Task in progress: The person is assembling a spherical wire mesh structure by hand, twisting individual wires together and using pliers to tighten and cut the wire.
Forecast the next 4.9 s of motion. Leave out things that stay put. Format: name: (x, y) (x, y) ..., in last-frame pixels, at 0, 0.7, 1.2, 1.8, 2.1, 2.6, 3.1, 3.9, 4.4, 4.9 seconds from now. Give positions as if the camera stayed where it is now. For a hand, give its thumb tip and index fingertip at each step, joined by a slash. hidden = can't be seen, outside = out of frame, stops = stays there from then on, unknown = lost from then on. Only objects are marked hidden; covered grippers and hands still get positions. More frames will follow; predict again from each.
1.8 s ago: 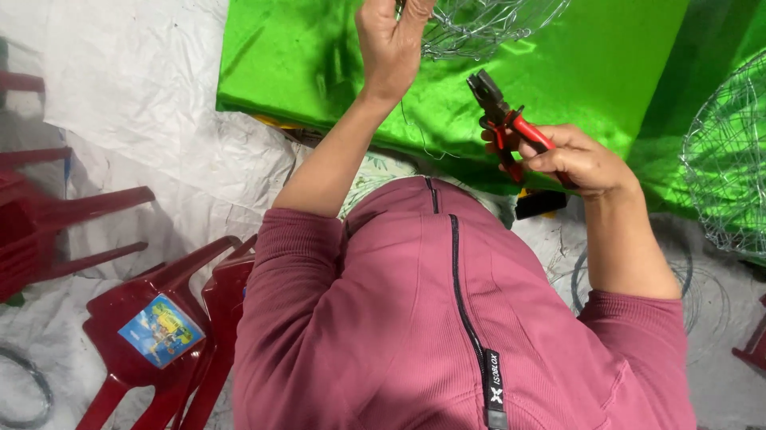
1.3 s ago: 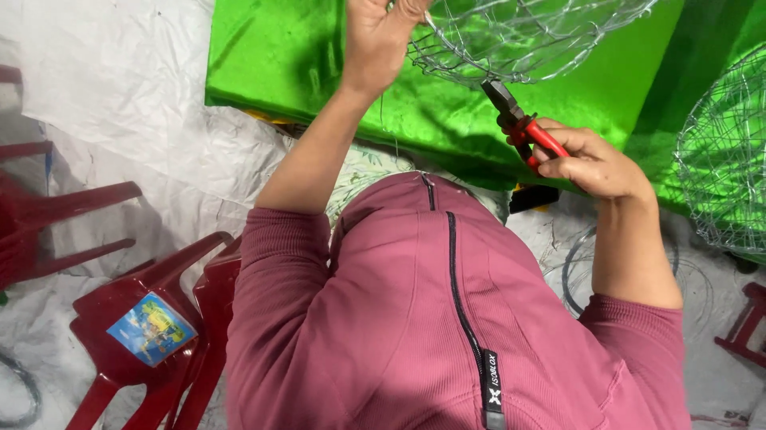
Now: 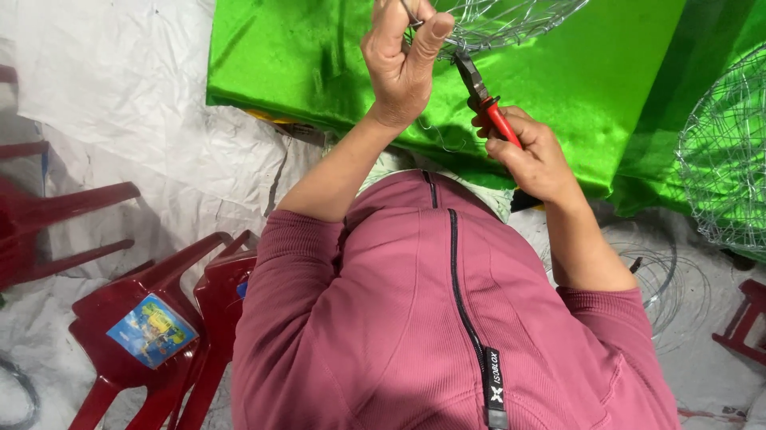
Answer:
red and black pliers: (485, 105) (483, 99) (471, 123) (484, 112) (482, 118) (476, 130) (467, 131) (477, 149) (521, 104) (581, 91)
wire mesh sphere: (497, 14) (484, 18) (483, 23) (513, 27) (568, 41) (585, 71) (584, 72) (570, 78) (507, 40) (455, 9)
crooked silver wire strand: (426, 127) (439, 112) (434, 113) (440, 118) (443, 116) hidden hidden hidden hidden (421, 116)
left hand: (444, 19)/(433, 31) (426, 10)/(431, 24) (442, 15)/(436, 30) (460, 39)/(441, 48) (472, 59)/(444, 64) (488, 83)/(453, 79) (484, 73)/(458, 71) (476, 63)/(454, 66) unknown
right hand: (491, 143)/(476, 133) (489, 134)/(495, 124) (489, 165)/(499, 168) (510, 154)/(507, 159) (509, 157)/(508, 164) (502, 153)/(512, 172) (488, 153)/(504, 170) (482, 177)/(465, 185) (512, 137)/(511, 139) (565, 125)/(557, 117)

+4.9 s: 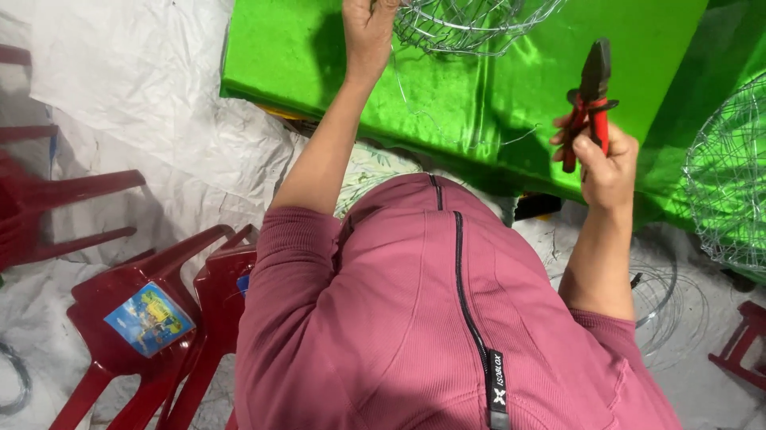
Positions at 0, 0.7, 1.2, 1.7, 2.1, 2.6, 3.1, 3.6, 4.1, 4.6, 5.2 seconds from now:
red and black pliers: (591, 104) (560, 79) (567, 79) stops
wire mesh sphere: (473, 17) (460, 22) (447, 25) outside outside outside outside outside outside outside outside
crooked silver wire strand: (433, 119) (417, 129) (433, 128) (414, 104) (438, 89) (431, 95) (369, 123) (390, 111) (389, 106) (399, 92) (393, 80)
left hand: outside (376, 6)/outside (406, 41)/(396, 27) outside outside outside outside (396, 15)/(393, 8) (384, 3)/outside (392, 5)/outside (387, 16)/(382, 17)
right hand: (575, 136)/(567, 128) (537, 85)/(548, 83) (479, 23)/outside outside outside outside outside outside (505, 3)/outside (411, 33)/(418, 26) (394, 83)/(397, 51)

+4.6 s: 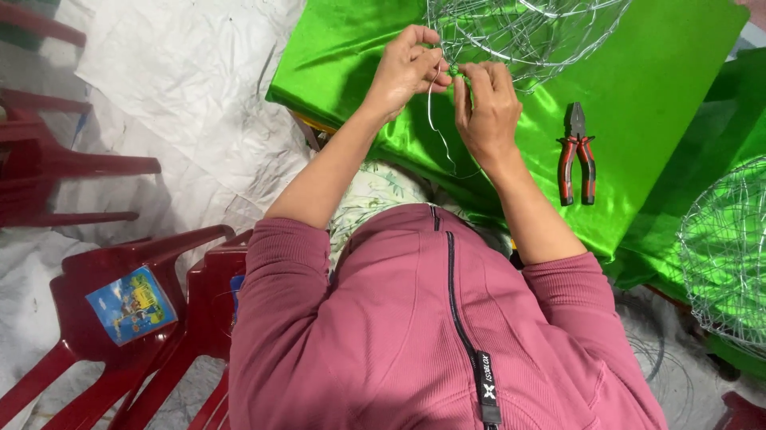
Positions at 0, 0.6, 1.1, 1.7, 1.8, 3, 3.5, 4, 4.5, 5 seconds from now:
wire mesh sphere: (524, 24) (517, 30) (514, 31) (514, 31) (514, 31) (509, 35) (512, 29) (511, 21) (508, 28) (507, 37)
crooked silver wire strand: (432, 125) (429, 114) (441, 131) (460, 148) (462, 152) (468, 163) (497, 175) (506, 169) (472, 157) (465, 155)
left hand: (440, 52)/(438, 45) (433, 60)/(429, 60) (423, 78)/(421, 77) (416, 82)/(425, 86) (415, 81)/(425, 89) (394, 50)/(407, 42) (396, 33)/(394, 44) (395, 12)/(382, 18) (390, 28)/(392, 33) (405, 19)/(394, 36)
right hand: (453, 77)/(460, 73) (430, 117)/(438, 90) (442, 104)/(435, 83) (458, 85)/(440, 87) (456, 89)/(438, 91) (450, 90)/(439, 70) (461, 91)/(447, 68) (472, 94)/(454, 74) (455, 105)/(440, 94) (461, 128)/(447, 116)

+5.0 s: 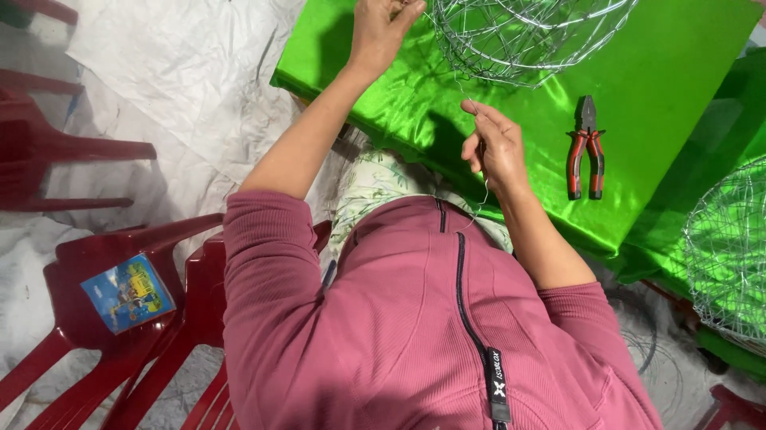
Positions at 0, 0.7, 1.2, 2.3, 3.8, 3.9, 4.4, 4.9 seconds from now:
red and black pliers: (586, 134) (586, 134) (586, 134) (586, 134) (586, 134) (586, 134) (590, 133) (627, 159)
wire mesh sphere: (529, 24) (527, 34) (517, 52) outside stops
crooked silver wire strand: (479, 146) (464, 142) (455, 162) (688, 94) (645, 120) (635, 131) (615, 132) (594, 147)
left hand: (423, 2)/(411, 19) (429, 24)/outside (439, 18)/(429, 29) (391, 43)/(364, 10) (655, 136)/(678, 132) (653, 135)/(684, 118) (631, 148)/(590, 173) (597, 180)/(616, 168)
right hand: (477, 117)/(461, 105) (469, 146)/(463, 148) (462, 170)/(456, 174) (696, 76)/(682, 83) (583, 186)/(562, 169) (613, 173)/(607, 162) (579, 167)/(619, 150) (597, 198)/(605, 161)

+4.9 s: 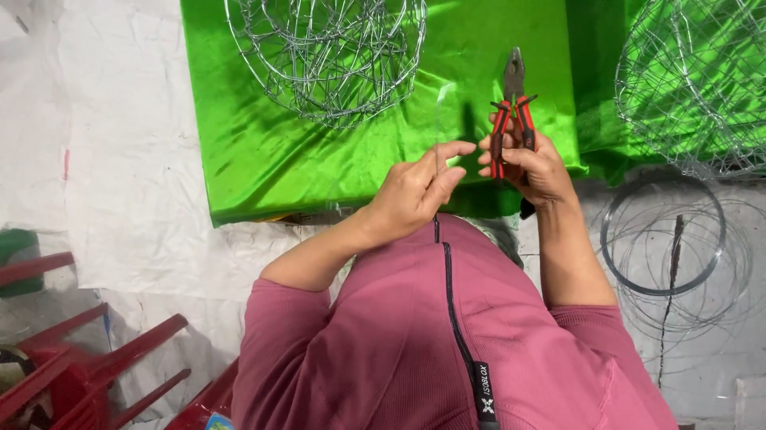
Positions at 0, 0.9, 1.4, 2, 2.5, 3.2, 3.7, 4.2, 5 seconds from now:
red and black pliers: (513, 102) (423, 167) (414, 175) (415, 174) (410, 174) (411, 170) (410, 171) (419, 174) (454, 159)
crooked silver wire strand: (437, 146) (204, 233) (199, 233) (196, 247) (198, 251) (198, 257) (199, 259) (198, 234) (197, 204)
left hand: (457, 171)/(468, 149) (355, 184)/(348, 179) (353, 187)/(342, 188) (349, 189)/(333, 194) (351, 187)/(333, 192) (349, 187)/(332, 196) (348, 189)/(332, 198) (355, 192)/(340, 181) (309, 186)/(308, 174)
right hand: (504, 156)/(493, 119) (448, 222)/(412, 175) (438, 226)/(404, 182) (432, 222)/(404, 179) (430, 218)/(405, 174) (429, 215)/(406, 170) (425, 215)/(403, 171) (426, 209)/(411, 190) (490, 176)/(459, 151)

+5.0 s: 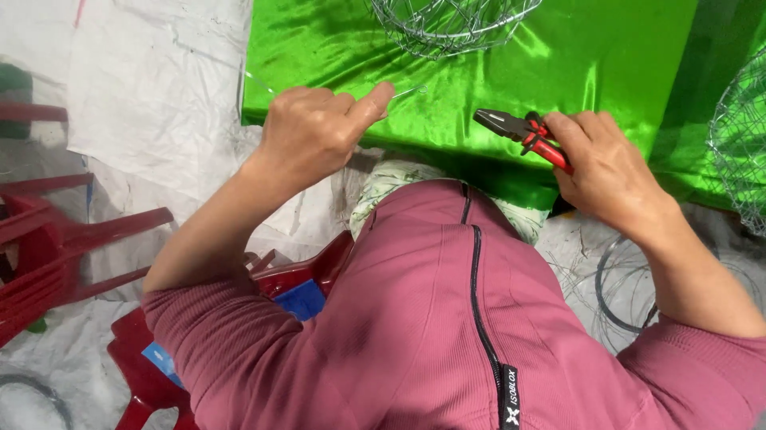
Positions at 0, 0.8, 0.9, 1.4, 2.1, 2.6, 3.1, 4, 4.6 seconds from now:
red and black pliers: (531, 133) (485, 149) (486, 147) (486, 144) (483, 145) (476, 143) (471, 135) (470, 134) (487, 136)
crooked silver wire strand: (261, 84) (235, 111) (234, 111) (232, 117) (234, 126) (235, 139) (233, 141) (237, 140) (245, 125)
left hand: (385, 106)/(390, 92) (394, 124)/(419, 97) (394, 122)/(419, 96) (396, 122)/(418, 95) (396, 114)/(419, 92) (393, 118)/(416, 89) (387, 112)/(411, 84) (385, 114)/(411, 86) (378, 111)/(417, 98)
right hand: (565, 161)/(545, 124) (495, 207)/(458, 158) (494, 206)/(458, 157) (490, 198)/(458, 149) (493, 200)/(464, 153) (483, 201)/(458, 145) (472, 196)/(452, 137) (470, 189)/(452, 137) (486, 164)/(474, 151)

